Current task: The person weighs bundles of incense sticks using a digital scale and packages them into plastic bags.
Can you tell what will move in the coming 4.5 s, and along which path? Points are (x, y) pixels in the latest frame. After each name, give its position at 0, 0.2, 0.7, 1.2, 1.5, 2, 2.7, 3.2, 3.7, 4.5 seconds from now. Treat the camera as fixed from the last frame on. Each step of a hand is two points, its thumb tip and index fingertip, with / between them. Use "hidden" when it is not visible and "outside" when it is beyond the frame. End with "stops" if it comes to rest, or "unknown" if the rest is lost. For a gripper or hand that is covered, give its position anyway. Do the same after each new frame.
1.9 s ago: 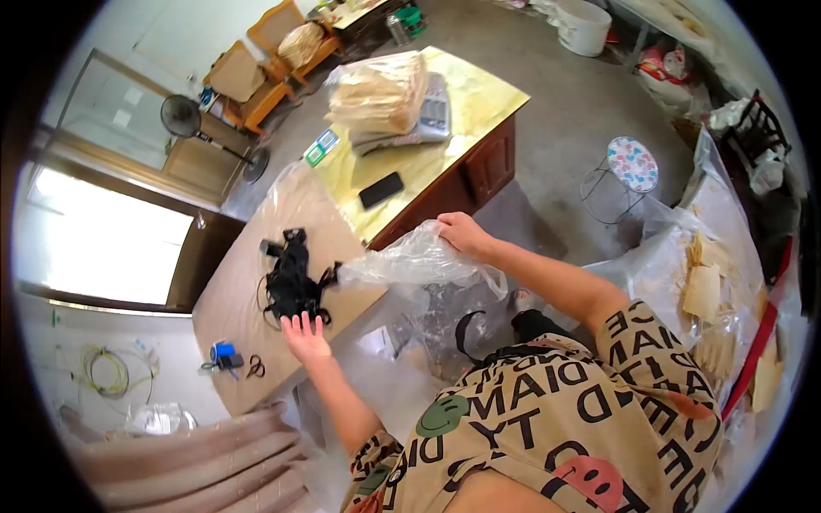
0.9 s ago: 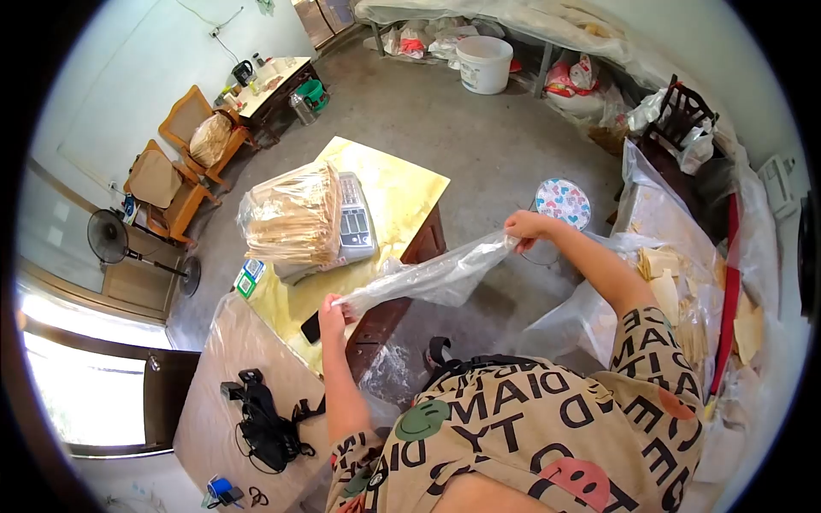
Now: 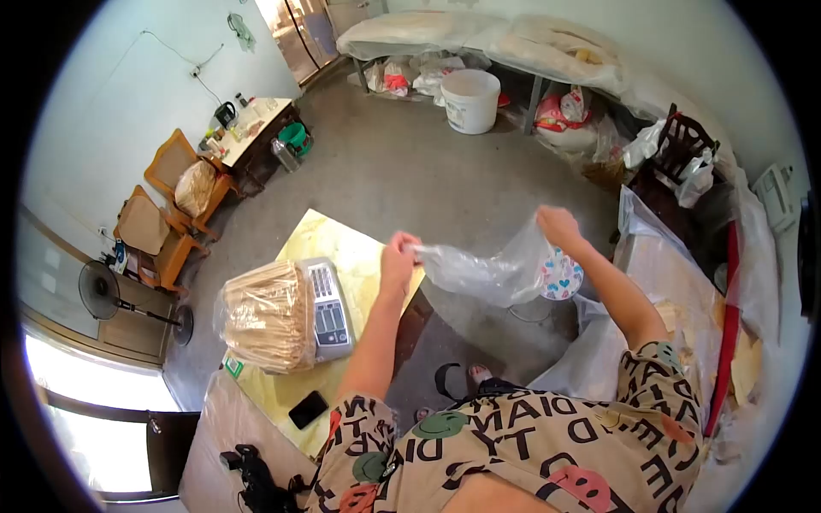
clear plastic carrier bag: (488, 272) (494, 195) (445, 254) (293, 251) (243, 243) (222, 293) (186, 260) (222, 312) (221, 306) (267, 326)
plastic-wrapped bundle of tan sticks: (267, 315) (267, 315) (267, 315) (267, 315) (267, 315) (267, 315) (267, 315) (267, 315) (277, 314) (288, 335)
left hand: (415, 245)/(419, 239) (424, 229)/(421, 233) (367, 268)/(378, 271) (220, 289)/(222, 278) (242, 327)/(248, 317) (224, 365)/(219, 358) (195, 311)/(192, 309) (254, 369)/(252, 364) (241, 362)/(250, 352) (290, 387)/(297, 377)
right hand: (542, 207)/(545, 208) (566, 171)/(559, 159) (478, 191)/(482, 200) (369, 188)/(368, 180) (263, 143)/(260, 145) (259, 245)/(256, 249) (233, 240)/(223, 229) (248, 281)/(242, 280) (239, 267)/(246, 280) (276, 282)/(279, 294)

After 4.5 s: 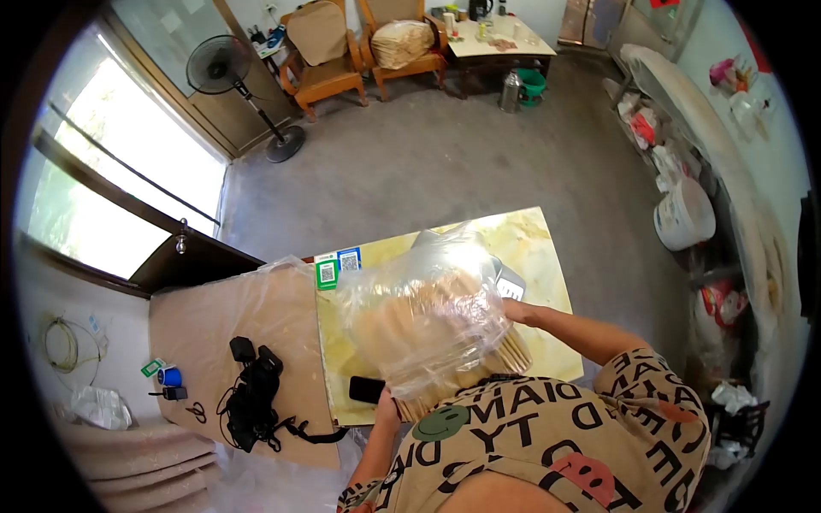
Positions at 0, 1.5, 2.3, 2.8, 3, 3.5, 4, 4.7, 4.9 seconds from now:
clear plastic carrier bag: (421, 308) (423, 297) (435, 274) (436, 278) (445, 284) (479, 282) (509, 271) (432, 304) (423, 307)
plastic-wrapped bundle of tan sticks: (436, 336) (418, 299) (426, 277) (426, 277) (438, 282) (466, 278) (498, 274) (429, 309) (425, 309)
left hand: (389, 376)/(402, 367) (345, 336)/(349, 325) (335, 331)/(339, 320) (335, 309)/(337, 302) (319, 310)/(321, 304) (322, 287)/(326, 275) (366, 241)/(376, 229) (373, 337)/(372, 308) (330, 350)/(332, 328)
right hand: (480, 291)/(465, 295) (527, 254)/(520, 252) (564, 191)/(557, 187) (520, 245)/(519, 252) (557, 214)/(546, 234) (602, 201)/(570, 209) (615, 211)/(592, 207) (490, 322)/(472, 322) (509, 279)/(495, 288)

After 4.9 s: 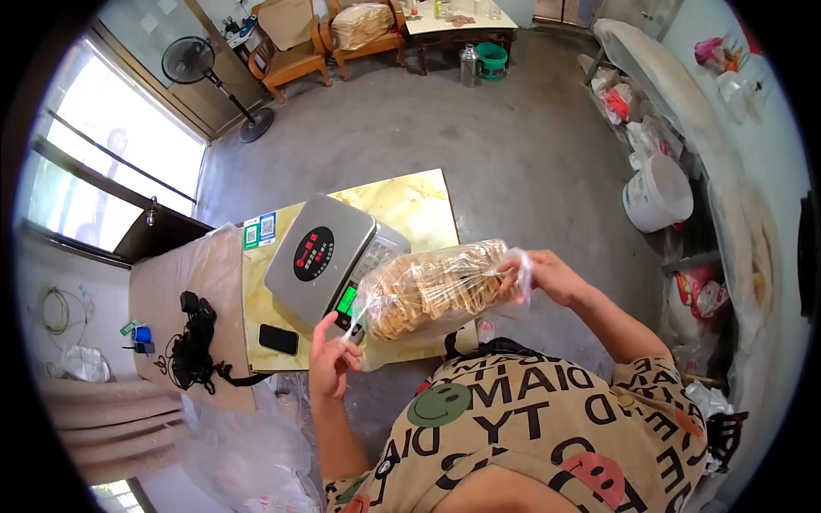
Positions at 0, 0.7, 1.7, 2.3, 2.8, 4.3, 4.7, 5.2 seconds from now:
clear plastic carrier bag: (436, 290) (485, 259) (539, 94) outside outside outside outside outside
plastic-wrapped bundle of tan sticks: (434, 290) (487, 253) (539, 94) (443, 0) outside outside outside outside
left hand: (344, 337)/(343, 315) (504, 288)/(511, 290) (546, 108)/(545, 101) (447, 51)/(452, 53) (371, 42)/(379, 43) outside (344, 8)/(346, 8) outside
right hand: (517, 261)/(502, 269) (515, 262)/(525, 272) (550, 85)/(549, 89) outside outside/(402, 3) outside outside/(355, 0) (385, 7)/(386, 9)

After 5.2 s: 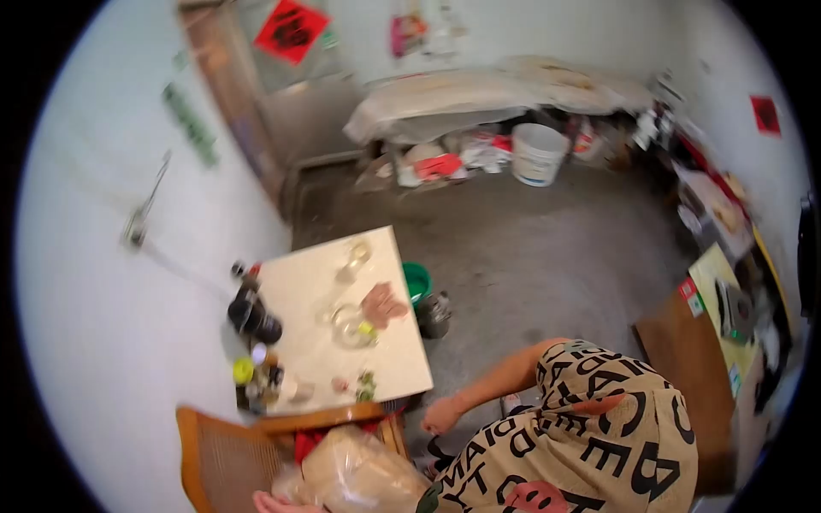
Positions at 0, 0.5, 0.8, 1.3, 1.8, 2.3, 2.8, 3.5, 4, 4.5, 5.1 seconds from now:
flat tan sheet: hidden (685, 280) (685, 280) (685, 280) (685, 280) (685, 280) (685, 280) (685, 280) (688, 275) (684, 289) (689, 298)
left hand: (271, 502)/(268, 496) (476, 237)/(437, 185) (542, 32)/outside unknown
right hand: (436, 430)/(433, 428) (516, 351)/(517, 349) (522, 291)/(519, 292) unknown

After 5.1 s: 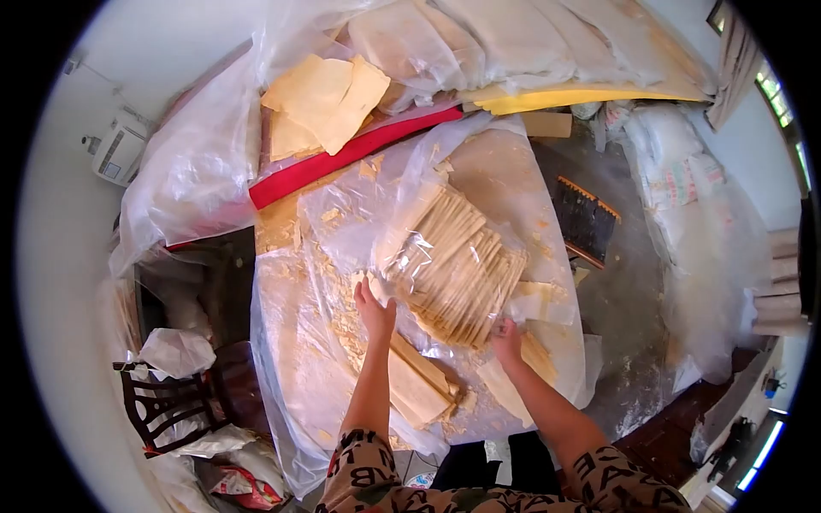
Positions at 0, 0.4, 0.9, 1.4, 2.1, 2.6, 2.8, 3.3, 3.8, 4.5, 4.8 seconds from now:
plastic-wrapped bundle of tan sticks: (452, 267) (453, 266) (451, 263) (461, 259) (493, 289) (622, 452) (651, 506) hidden outside outside outside
left hand: (389, 295)/(372, 278) (412, 301)/(393, 287) (394, 280)/(384, 283) (421, 291)/(415, 288) (463, 302)/(459, 315) (646, 477)/(650, 470) outside/(696, 505) unknown
right hand: (495, 326)/(496, 322) (497, 330)/(495, 332) (483, 321)/(496, 318) (516, 309)/(511, 315) (538, 307)/(536, 311) (636, 429)/(631, 430) (650, 497)/(644, 497) unknown

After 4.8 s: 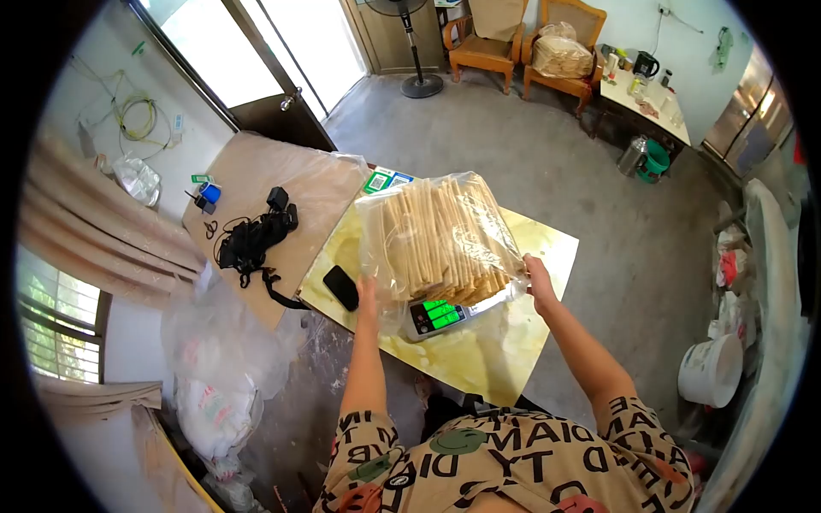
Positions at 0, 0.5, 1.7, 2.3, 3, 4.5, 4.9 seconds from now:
plastic-wrapped bundle of tan sticks: (443, 241) (442, 242) (407, 264) (407, 264) (407, 264) (441, 238) (422, 237)
stack of folded tan sheets: hidden hidden outside outside outside (396, 347) (386, 328)
left hand: (371, 276)/(364, 273) (404, 295)/(391, 289) outside outside outside (366, 267)/(368, 273) (356, 264)/(361, 266)
right hand: (528, 254)/(523, 258) (509, 248)/(504, 249) (374, 504)/(378, 503) (379, 512)/(384, 511) outside (416, 355)/(426, 334) (395, 317)/(403, 312)

